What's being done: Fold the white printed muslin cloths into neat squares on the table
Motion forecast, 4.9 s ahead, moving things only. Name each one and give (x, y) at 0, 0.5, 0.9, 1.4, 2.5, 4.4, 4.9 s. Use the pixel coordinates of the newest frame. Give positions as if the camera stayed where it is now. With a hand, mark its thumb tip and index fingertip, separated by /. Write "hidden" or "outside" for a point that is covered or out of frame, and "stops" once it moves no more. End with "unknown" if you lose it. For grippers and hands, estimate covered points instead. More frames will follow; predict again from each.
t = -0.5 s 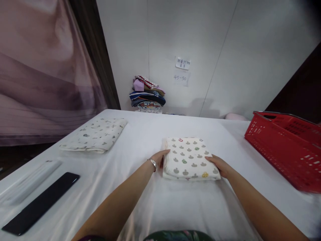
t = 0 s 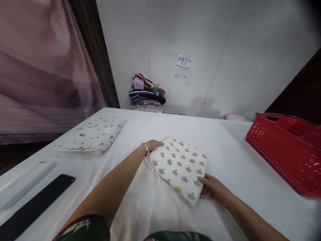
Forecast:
white muslin cloth with grey cloud-like print: (180, 167) (178, 168) (180, 170) (181, 169) (188, 166) outside (299, 160)
right hand: (198, 177)/(195, 176) (195, 150)/(195, 148) (187, 148)/(188, 148) (186, 147)/(185, 151) (195, 172)/(197, 165) outside (319, 129)/(320, 125)

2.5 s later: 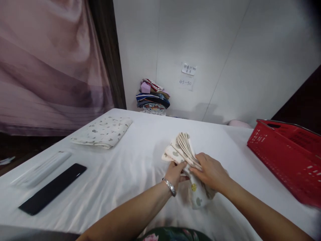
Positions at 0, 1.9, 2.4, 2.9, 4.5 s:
white muslin cloth with grey cloud-like print: (188, 164) outside (298, 166) (298, 166) hidden
white muslin cloth with small scattered print: (104, 132) (104, 132) (104, 132) (104, 132) (112, 124)
right hand: (193, 168)/(195, 163) outside (316, 136)/(317, 133) (231, 149)/(227, 148) unknown

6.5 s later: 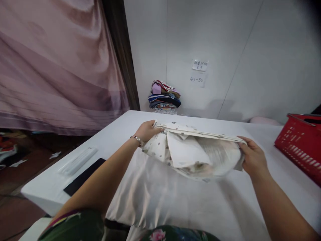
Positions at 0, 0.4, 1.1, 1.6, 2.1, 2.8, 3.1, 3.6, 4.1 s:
white muslin cloth with small scattered print: (193, 149) (190, 155) (198, 166) (190, 164) (202, 157) (218, 156) (219, 156) (177, 132) (178, 165)
left hand: (162, 129)/(159, 127) (158, 128)/(159, 129) (183, 147)/(188, 146) (187, 152)/(191, 148) (162, 137)/(166, 137) (218, 183)/(199, 154) (195, 147)/(195, 149) (159, 60)/(153, 60) (150, 127)/(149, 126)
right hand: (236, 142)/(237, 138) (229, 147)/(227, 149) (233, 171)/(233, 168) (198, 157)/(198, 161) (253, 115)/(252, 116) (267, 100)/(271, 102) unknown

